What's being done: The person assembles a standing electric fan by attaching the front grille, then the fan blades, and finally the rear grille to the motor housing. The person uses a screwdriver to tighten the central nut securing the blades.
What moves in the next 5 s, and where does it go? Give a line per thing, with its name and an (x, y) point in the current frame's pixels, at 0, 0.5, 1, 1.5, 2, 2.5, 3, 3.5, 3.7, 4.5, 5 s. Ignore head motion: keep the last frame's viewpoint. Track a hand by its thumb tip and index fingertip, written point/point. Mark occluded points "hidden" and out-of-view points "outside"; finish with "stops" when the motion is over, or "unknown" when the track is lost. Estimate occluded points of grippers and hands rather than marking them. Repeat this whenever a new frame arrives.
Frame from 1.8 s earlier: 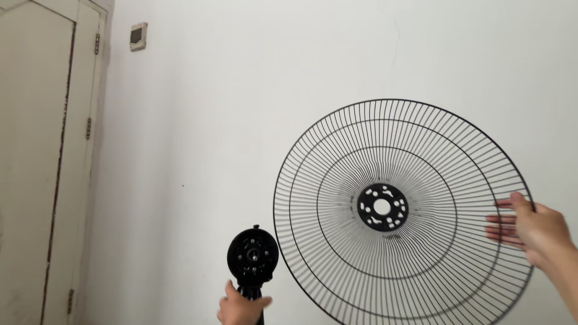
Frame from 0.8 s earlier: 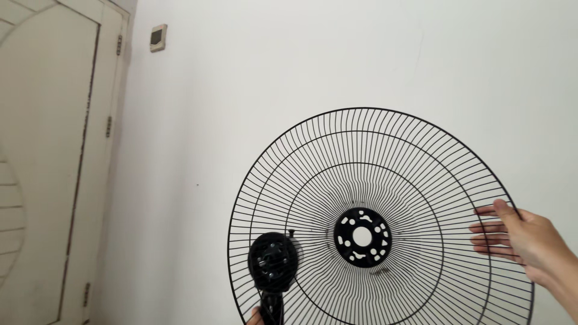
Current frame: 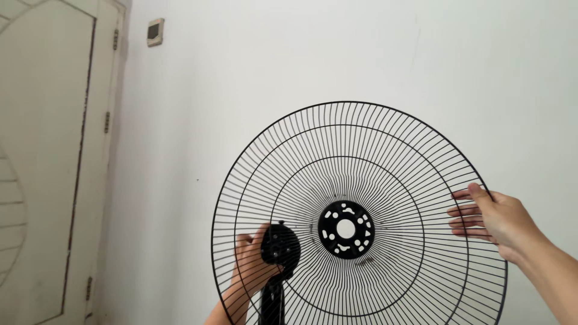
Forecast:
black wire rear fan grille: (347, 229) (341, 234) (314, 226) (293, 246) (296, 247) (295, 248) (296, 247) (296, 251) stops
black fan stand with motor housing: (279, 251) (281, 256) (296, 250) (296, 250) (296, 250) (296, 250) (296, 250) (298, 254) stops
left hand: (282, 266)/(258, 227) (277, 263)/(258, 237) (163, 210)/(209, 215) (166, 252)/(177, 249) (176, 263)/(185, 262) (179, 260)/(188, 258) (256, 239)/(245, 209) (294, 257)/(289, 249) (292, 255)/(288, 254) (287, 255)/(282, 264) (284, 251)/(283, 254)
right hand: (473, 184)/(455, 202) (469, 188)/(451, 205) (436, 194)/(420, 208) (401, 196)/(390, 211) (398, 194)/(392, 212) (397, 202)/(388, 219) (401, 201)/(389, 214) (392, 198)/(384, 211) (389, 195)/(383, 213) (353, 156)/(343, 137) (389, 190)/(378, 168)

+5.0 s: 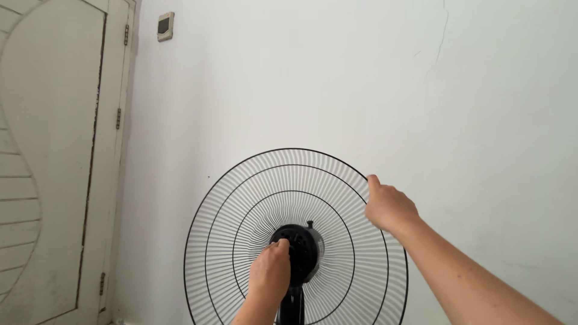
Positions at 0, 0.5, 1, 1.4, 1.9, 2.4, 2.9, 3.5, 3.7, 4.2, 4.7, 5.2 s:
left hand: (284, 253)/(283, 255) (291, 259)/(283, 259) (291, 256)/(285, 256) (297, 258)/(290, 255) (293, 255)/(286, 254) (298, 259)/(291, 256) (296, 259)/(288, 258) (293, 260)/(285, 256) (290, 258)/(282, 254) (290, 257)/(283, 253) stops
right hand: (380, 202)/(373, 180) (370, 185)/(352, 160) (358, 175)/(349, 159) (374, 179)/(360, 162) (364, 182)/(361, 165) (366, 183)/(361, 174) (350, 182)/(342, 147) (347, 196)/(340, 157) (371, 187)/(355, 175) (363, 185)/(348, 167) (360, 199)/(352, 164) (338, 195)/(330, 149)

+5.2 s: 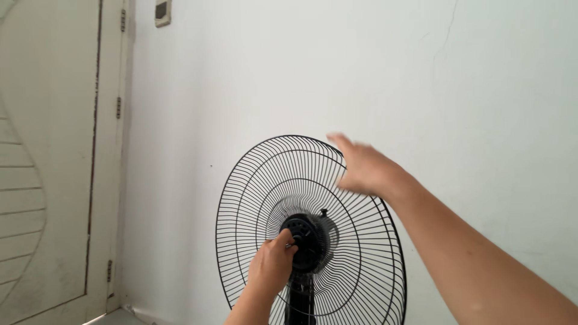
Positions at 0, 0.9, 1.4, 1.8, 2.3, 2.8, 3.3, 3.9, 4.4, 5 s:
left hand: (296, 246)/(289, 244) (297, 246)/(290, 244) (296, 246)/(290, 243) (296, 247)/(291, 247) (297, 247)/(292, 247) (298, 247)/(292, 244) (291, 251)/(289, 241) (235, 273)/(229, 254) (277, 255)/(263, 236) (300, 246)/(295, 248)
right hand: (341, 182)/(333, 135) (338, 159)/(329, 134) (345, 167)/(335, 151) (339, 167)/(326, 140) (367, 176)/(343, 146) (376, 203)/(345, 173) (378, 179)/(369, 165) (388, 191)/(384, 189) (390, 193)/(386, 188) (389, 204)/(389, 189)

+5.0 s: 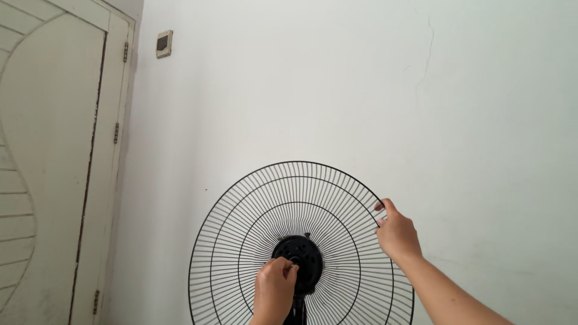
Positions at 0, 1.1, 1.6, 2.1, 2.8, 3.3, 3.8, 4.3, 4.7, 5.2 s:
left hand: (294, 267)/(289, 269) (294, 263)/(290, 261) (295, 263)/(289, 262) (293, 259)/(287, 257) (289, 263)/(285, 258) (292, 264)/(287, 263) stops
right hand: (379, 225)/(379, 210) (369, 215)/(379, 198) (384, 277)/(407, 284) (386, 280)/(401, 289) (377, 255)/(380, 249) (374, 297)/(388, 309) (379, 233)/(379, 232) (383, 241)/(383, 241) (379, 296)/(382, 297) (383, 264)/(385, 265)

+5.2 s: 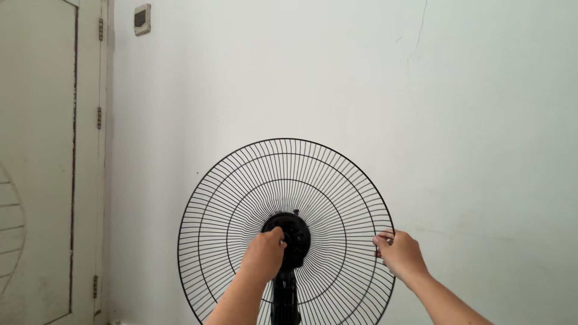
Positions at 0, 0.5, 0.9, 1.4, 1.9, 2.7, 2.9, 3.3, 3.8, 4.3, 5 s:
left hand: (283, 244)/(278, 242) (276, 245)/(275, 245) (285, 252)/(281, 245) (232, 234)/(232, 216) (226, 182)/(234, 154) (226, 188)/(231, 162) (227, 189)/(231, 162) (232, 184)/(234, 158) (224, 190)/(228, 161) (225, 207)/(210, 164) (242, 209)/(227, 166)
right hand: (374, 239)/(376, 240) (361, 208)/(356, 171) (303, 243)/(296, 220) (287, 252)/(287, 237) (287, 261)/(287, 244) (288, 261)/(289, 247) (290, 262)/(291, 246) (294, 255)/(296, 241) (293, 255)/(292, 239) (297, 258)/(293, 237) (310, 254)/(306, 231)

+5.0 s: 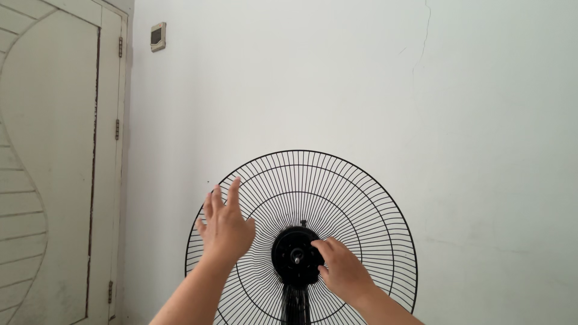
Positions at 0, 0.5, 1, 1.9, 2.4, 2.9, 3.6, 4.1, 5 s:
black wire rear fan grille: (299, 255) (304, 240) stops
left hand: (249, 224)/(234, 180) (298, 225)/(293, 213) (334, 247)/(332, 240) outside outside outside outside outside outside
right hand: (319, 269)/(315, 245) (326, 263)/(328, 240) (387, 254)/(390, 239) outside outside outside outside outside outside

